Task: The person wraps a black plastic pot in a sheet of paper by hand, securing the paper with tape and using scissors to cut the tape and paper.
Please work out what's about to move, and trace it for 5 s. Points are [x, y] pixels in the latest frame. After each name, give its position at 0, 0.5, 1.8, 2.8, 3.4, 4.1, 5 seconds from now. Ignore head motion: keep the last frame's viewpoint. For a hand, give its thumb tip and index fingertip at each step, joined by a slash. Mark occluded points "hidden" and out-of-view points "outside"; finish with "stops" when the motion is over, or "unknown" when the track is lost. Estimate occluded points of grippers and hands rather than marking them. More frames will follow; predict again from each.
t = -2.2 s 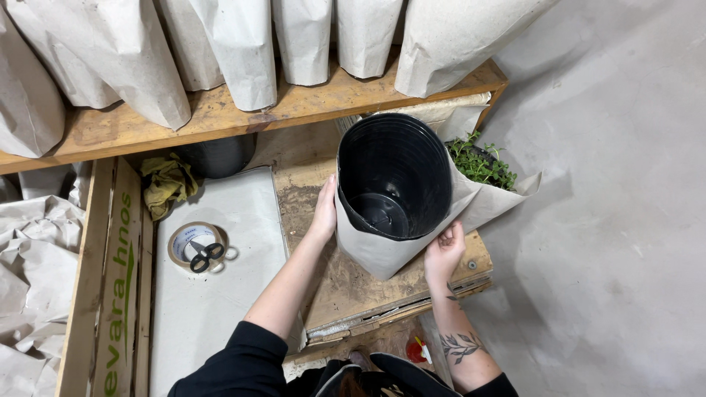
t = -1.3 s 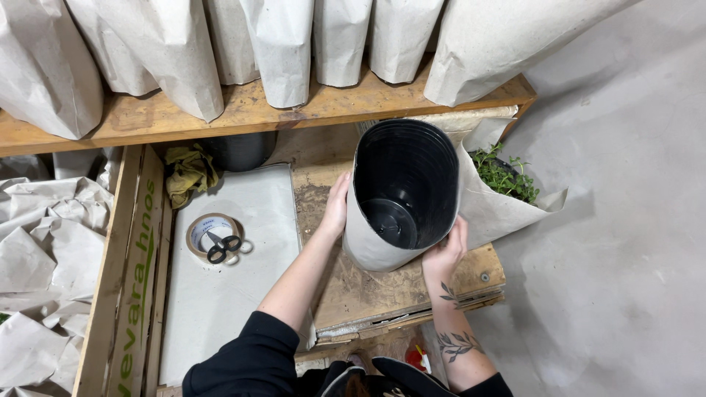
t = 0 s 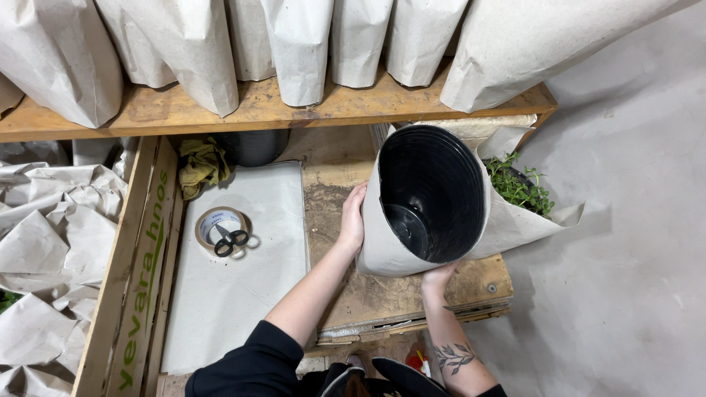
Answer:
black plastic pot: [428, 198] [433, 197] [421, 199] [358, 229] stops
sheet of wrapping paper: [386, 249] [394, 246] [374, 240] [294, 343] stops
roll of brown tape: [223, 230] [223, 230] [223, 230] [218, 230] [211, 251] [219, 317] [230, 343]
black-handled scissors: [228, 239] [228, 239] [228, 239] [211, 226] [218, 253] [226, 260] [256, 311]
left hand: [364, 188]/[375, 179] [363, 188]/[367, 181] [338, 200]/[339, 190] [221, 317]/[229, 309] [189, 300]/[170, 279] [195, 381]/[151, 309] [158, 364]/[171, 344]
right hand: [457, 247]/[461, 225] [439, 269]/[464, 244] [359, 330]/[354, 317] [223, 248]/[223, 226] [225, 273]/[226, 266] [244, 277]/[232, 270] [236, 355]/[234, 340]

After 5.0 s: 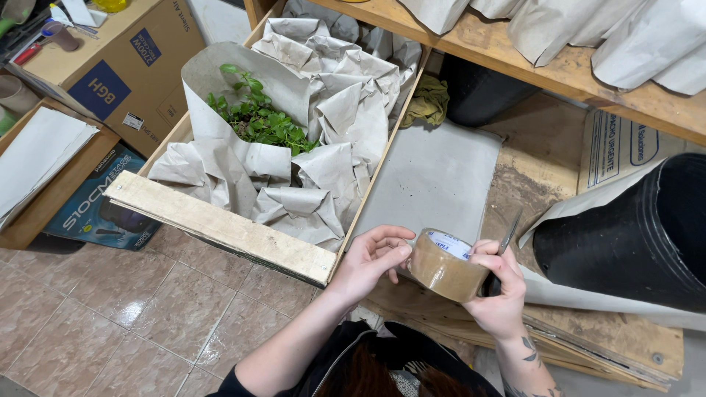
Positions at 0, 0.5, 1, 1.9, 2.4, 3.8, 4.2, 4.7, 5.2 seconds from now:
roll of brown tape: [447, 265] [445, 282] [466, 278] [430, 227] stops
black-handled scissors: [502, 251] [499, 276] [527, 290] [442, 236] [438, 264] [417, 219] [408, 218] stops
left hand: [408, 248]/[413, 239] [411, 255]/[412, 262] [410, 254]/[410, 262] [385, 248]/[384, 244] [384, 244]/[385, 241] [384, 247]/[385, 243] [386, 245]/[386, 239] [385, 248]/[387, 243] [384, 250]/[386, 245]
right hand: [452, 277]/[466, 265] [444, 324]/[463, 286] [468, 308]/[485, 294] [439, 261]/[425, 236] [462, 262]/[444, 261] [434, 214]/[429, 215] [419, 209]/[420, 214] stops

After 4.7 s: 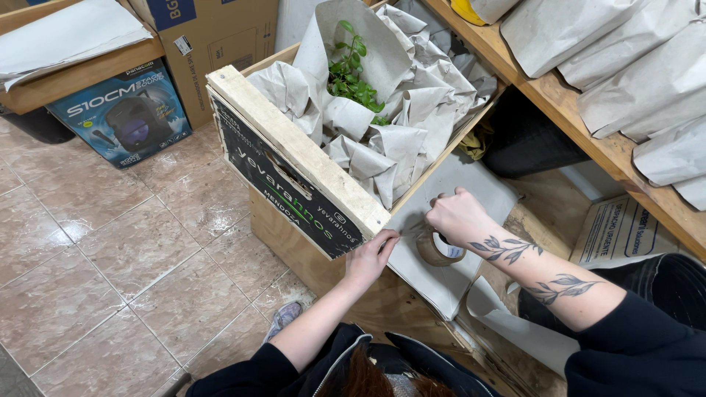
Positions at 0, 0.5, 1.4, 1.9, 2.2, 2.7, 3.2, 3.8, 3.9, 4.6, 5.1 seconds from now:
black plastic pot: [645, 287] [645, 287] [645, 287] [645, 287] [645, 287] [645, 287] [645, 287] [670, 299] [672, 304] [666, 294] [666, 300]
sheet of wrapping paper: [524, 329] [524, 329] [524, 329] [524, 329] [524, 329] [524, 329] [535, 330] [567, 325] [566, 320] [569, 298] [568, 299]
roll of brown tape: [440, 244] [440, 244] [437, 240] [444, 202] [450, 198] stops
black-handled scissors: [424, 226] [422, 225] [433, 231] [445, 188] stops
strip of clear tape: hidden hidden hidden hidden [428, 245] [499, 251] hidden hidden hidden [605, 238] [637, 213]
left hand: [396, 243]/[398, 239] [394, 244]/[396, 242] [388, 249]/[386, 246] [409, 260]/[407, 257] [423, 249]/[422, 244] [478, 263]/[490, 246] [496, 349]/[506, 332] [528, 284]/[531, 283] [536, 273]/[541, 272] [587, 248]/[593, 246] [601, 247]/[608, 232]
right hand: [443, 223]/[443, 226] [441, 220]/[440, 225] [445, 255]/[442, 229] [439, 202]/[456, 182] [457, 198]/[464, 182] [507, 257]/[506, 259] [627, 269]/[657, 225] [637, 305]/[602, 239] [627, 309]/[605, 255] [619, 295]/[618, 239] [616, 289]/[648, 228]

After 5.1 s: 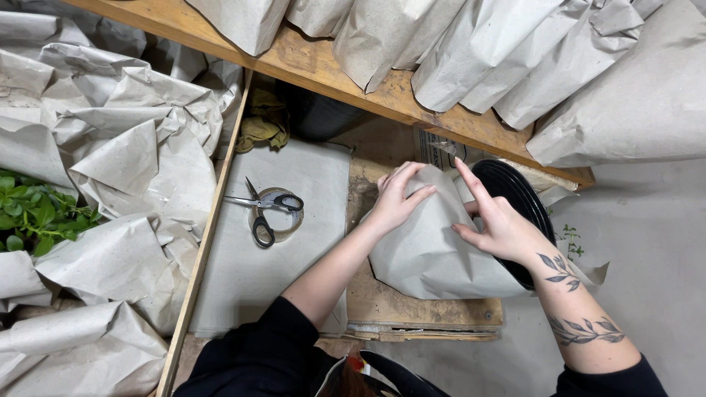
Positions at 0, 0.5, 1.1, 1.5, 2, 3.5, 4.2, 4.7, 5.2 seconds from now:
black plastic pot: [496, 226] [496, 225] [497, 230] [496, 229] [498, 228] [493, 236] [500, 236] [500, 236] [498, 242]
sheet of wrapping paper: [430, 248] [444, 257] [449, 259] [457, 267] [462, 254] [465, 256] [468, 265] [467, 268] [463, 269]
strip of clear tape: [445, 149] [447, 150] [458, 162] [462, 160] [481, 154] hidden hidden hidden hidden
left hand: [433, 189]/[432, 170] [399, 217]/[403, 212] [420, 218]/[415, 193] [461, 264]/[451, 198] [469, 286]/[444, 211] [446, 295]/[430, 229] [452, 297]/[430, 231] stops
right hand: [459, 231]/[458, 161] [465, 237]/[460, 162] [473, 238]/[475, 175] [470, 234]/[475, 170] [474, 240]/[498, 167] [440, 204]/[436, 202] [437, 224]/[433, 189] [441, 213]/[440, 223] [453, 220]/[448, 231]

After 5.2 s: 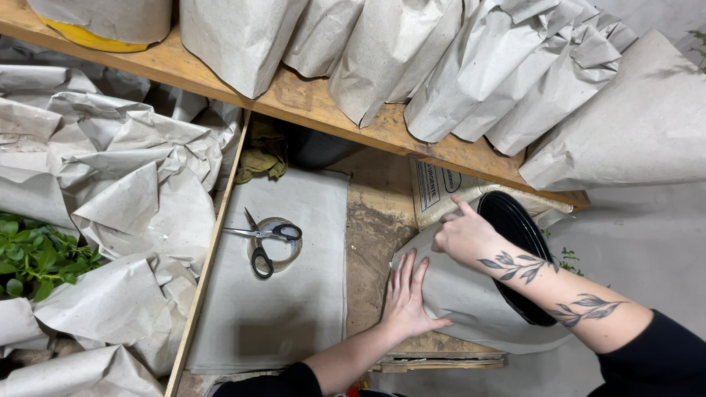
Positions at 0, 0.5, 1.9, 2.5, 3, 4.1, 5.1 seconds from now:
black plastic pot: [496, 265] [496, 262] [476, 244] [466, 236] [451, 220] [448, 225] [448, 225]
sheet of wrapping paper: [463, 292] [455, 282] [445, 318] [435, 309] [408, 286] [371, 277] [454, 279]
left hand: [451, 324]/[424, 258] [448, 331]/[415, 256] [455, 339]/[430, 254] [437, 311]/[405, 233] [461, 297]/[472, 286] [341, 347]/[347, 307] [497, 324]/[483, 320]
right hand: [451, 244]/[446, 255] [573, 287]/[544, 266] [465, 259]/[452, 259] [565, 255]/[559, 233] [488, 270]/[496, 270] [510, 288]/[509, 298] [484, 324]/[486, 328]

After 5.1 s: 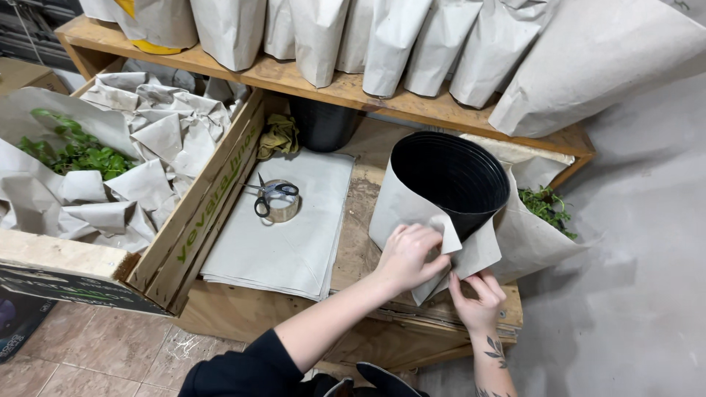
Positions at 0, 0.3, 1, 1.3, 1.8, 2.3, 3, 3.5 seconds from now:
black plastic pot: [447, 193] [442, 187] [439, 177] [438, 177] [441, 179] [460, 197] stops
sheet of wrapping paper: [414, 221] [429, 231] [446, 222] [439, 216] [439, 216] [459, 231] [454, 238] [445, 241]
left hand: [447, 255]/[435, 254] [467, 246]/[458, 231] [439, 205]/[441, 182] [438, 203]/[443, 185] [443, 203]/[446, 196] [452, 213]/[454, 209] [447, 234]/[459, 209] [435, 215]/[444, 204]
right hand: [455, 272]/[459, 277] [468, 281]/[471, 287] [427, 251]/[430, 259] [409, 227]/[413, 230] [408, 239]/[402, 227] [419, 250]/[408, 237] [416, 267]/[409, 255] [399, 274]/[394, 263]

